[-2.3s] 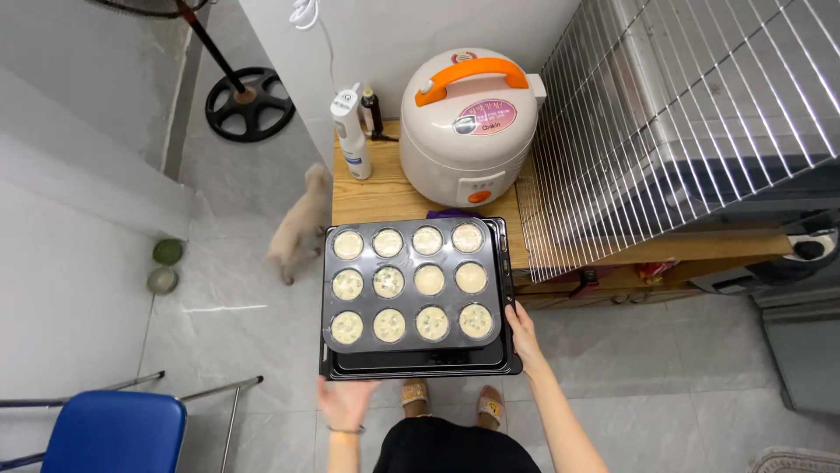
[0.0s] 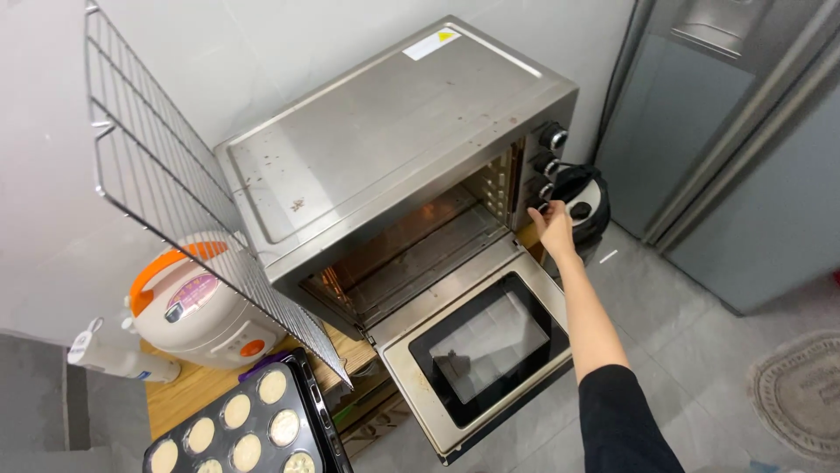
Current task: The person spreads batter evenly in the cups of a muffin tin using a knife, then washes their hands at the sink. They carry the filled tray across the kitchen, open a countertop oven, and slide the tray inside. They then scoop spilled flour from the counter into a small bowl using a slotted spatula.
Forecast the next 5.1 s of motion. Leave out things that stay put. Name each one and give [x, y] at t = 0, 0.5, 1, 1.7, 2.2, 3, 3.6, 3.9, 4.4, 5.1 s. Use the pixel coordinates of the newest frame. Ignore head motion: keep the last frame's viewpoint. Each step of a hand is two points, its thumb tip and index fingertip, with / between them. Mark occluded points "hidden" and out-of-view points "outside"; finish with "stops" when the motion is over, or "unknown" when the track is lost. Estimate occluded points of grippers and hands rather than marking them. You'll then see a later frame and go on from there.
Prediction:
black baking tray with filled muffin tin: hidden [267, 444] [266, 437] [274, 443] [356, 464] [488, 341] [467, 275] [444, 248] [409, 223] [407, 207]
oven timer knob: [542, 192] [530, 177] stops
right hand: [530, 208]/[549, 203] [496, 292]/[495, 291] [367, 403]/[367, 403] [389, 414]/[388, 414] outside [635, 344]/[613, 347] [577, 248]/[561, 257] [547, 228]/[534, 234] [498, 205]/[487, 213] [450, 203]/[447, 211]

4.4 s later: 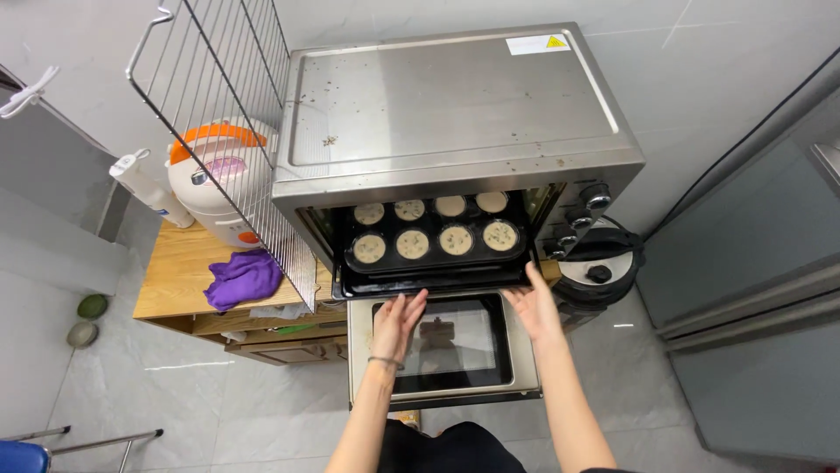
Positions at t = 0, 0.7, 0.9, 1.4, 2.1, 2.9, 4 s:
black baking tray with filled muffin tin: [436, 236] [443, 219] [444, 217] [454, 216] [454, 206] [450, 211] hidden
oven door with glass window: [444, 346] [444, 346] [444, 346] [444, 346] [444, 346] [471, 335] [436, 198]
oven timer knob: [555, 251] [555, 251] [555, 251] [555, 251] [555, 251] [555, 251] [569, 225]
left hand: [402, 295]/[410, 298] [404, 296]/[412, 284] [354, 348]/[365, 335] [286, 410]/[293, 399] [329, 402]/[343, 394] [363, 378]/[362, 359] [360, 275]/[370, 274]
right hand: [528, 266]/[514, 267] [484, 237]/[478, 242] [479, 228]/[473, 235] [472, 206]/[469, 208] [478, 198]/[473, 203] [744, 382]/[727, 374] [557, 216]/[564, 227]

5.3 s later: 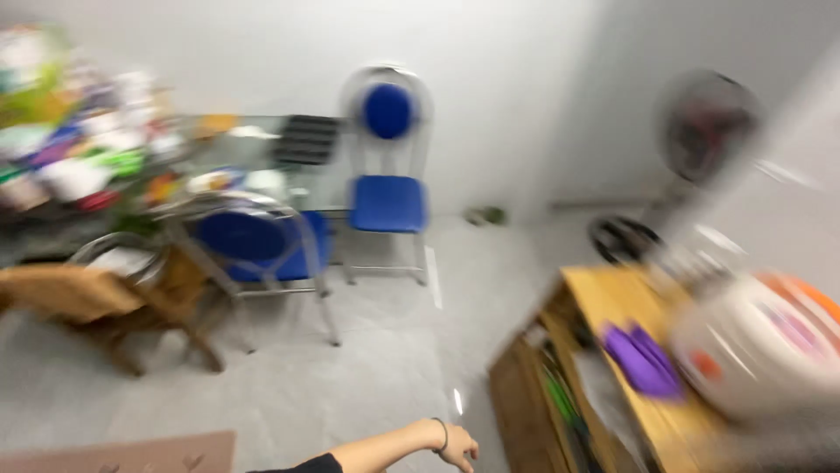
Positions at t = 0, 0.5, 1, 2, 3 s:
left hand: outside/[474, 459] [207, 406]/[204, 407] outside outside outside

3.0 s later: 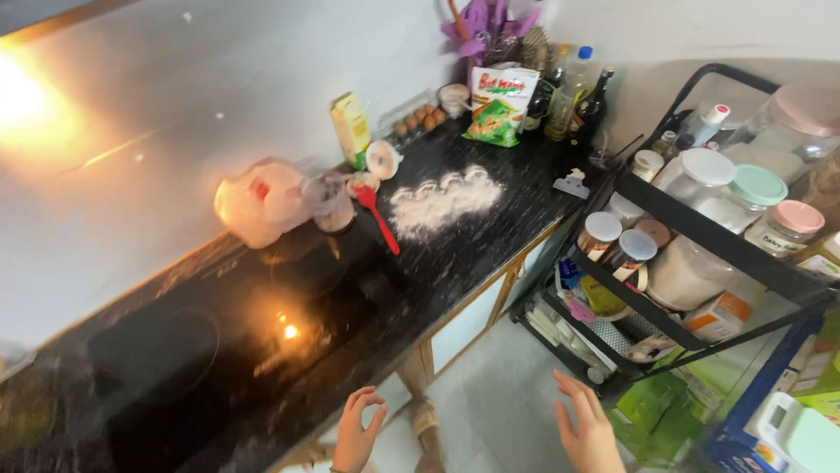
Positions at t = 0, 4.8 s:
small white flour bowl with spoon: [454, 97] [384, 51]
left hand: [385, 405]/[382, 400] [371, 87]/[375, 96]

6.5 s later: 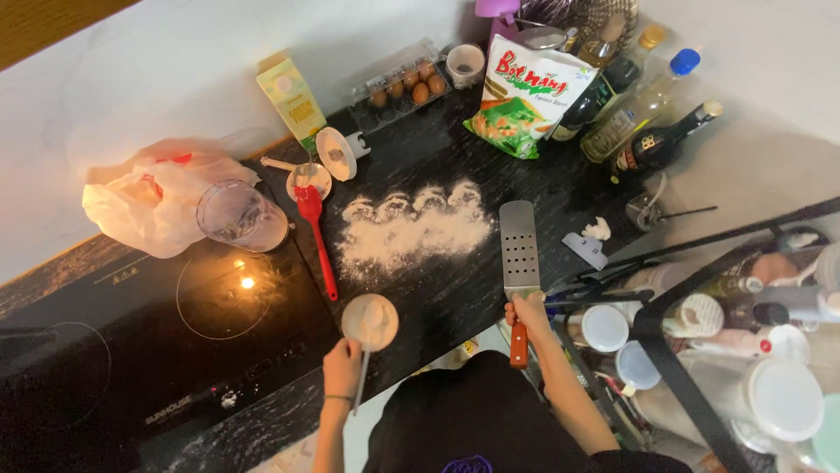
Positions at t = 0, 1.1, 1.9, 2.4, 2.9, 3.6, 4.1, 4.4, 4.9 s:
small white flour bowl with spoon: [370, 322] [390, 338] [388, 329] [376, 295] stops
slotted metal spatula with wooden handle: [521, 269] [499, 264] [473, 265] [512, 241] [478, 229] [467, 183] [450, 188] [444, 191] [442, 190]
left hand: [356, 339]/[355, 347] [384, 345]/[382, 354] [374, 337]/[377, 348] [361, 343]/[373, 355] [357, 341]/[372, 351] [338, 362]/[351, 367] [335, 359]/[347, 361] [336, 350]/[350, 354] [343, 296]/[341, 298]
right hand: [513, 296]/[514, 297] [497, 290]/[503, 288] [481, 286]/[494, 282] [507, 265]/[507, 265] [492, 251]/[503, 246] [474, 187]/[487, 195] [460, 193]/[478, 192] [459, 196]/[477, 195] [459, 210]/[470, 179]

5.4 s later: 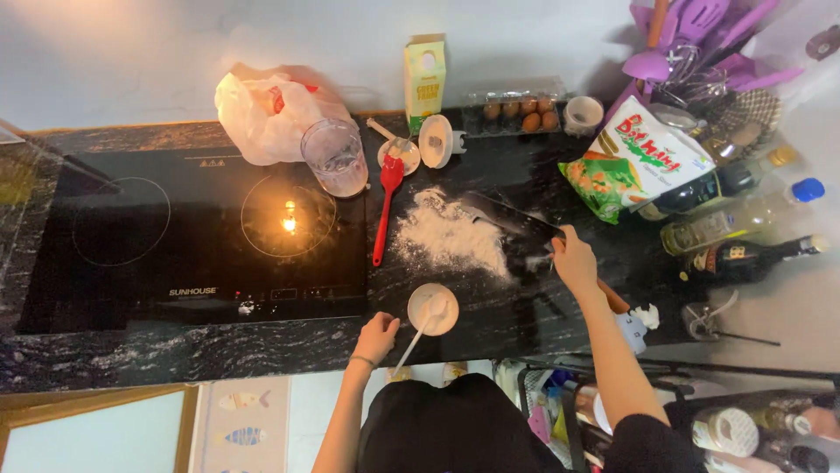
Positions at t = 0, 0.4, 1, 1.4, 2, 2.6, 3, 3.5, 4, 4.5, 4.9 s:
slotted metal spatula with wooden handle: [535, 233] [517, 221] [508, 225] [515, 225] [507, 216] [510, 216] [513, 215] [515, 223] [543, 224] [531, 231] [532, 233]
left hand: [398, 321]/[393, 322] [366, 359]/[366, 357] [372, 350]/[372, 346] [374, 354]/[374, 351] [368, 369]/[367, 365] [368, 378]/[366, 375] [369, 373]/[368, 369] [362, 382]/[360, 378] [363, 370]/[362, 364] stops
right hand: [552, 239]/[557, 229] [522, 222]/[538, 218] [514, 225]/[529, 217] [525, 223]/[542, 218] [516, 218]/[533, 222] [521, 211]/[532, 200] [521, 210]/[538, 204] [525, 215]/[542, 210] [552, 225]/[570, 220] [545, 235]/[559, 235] [551, 238]/[563, 240]

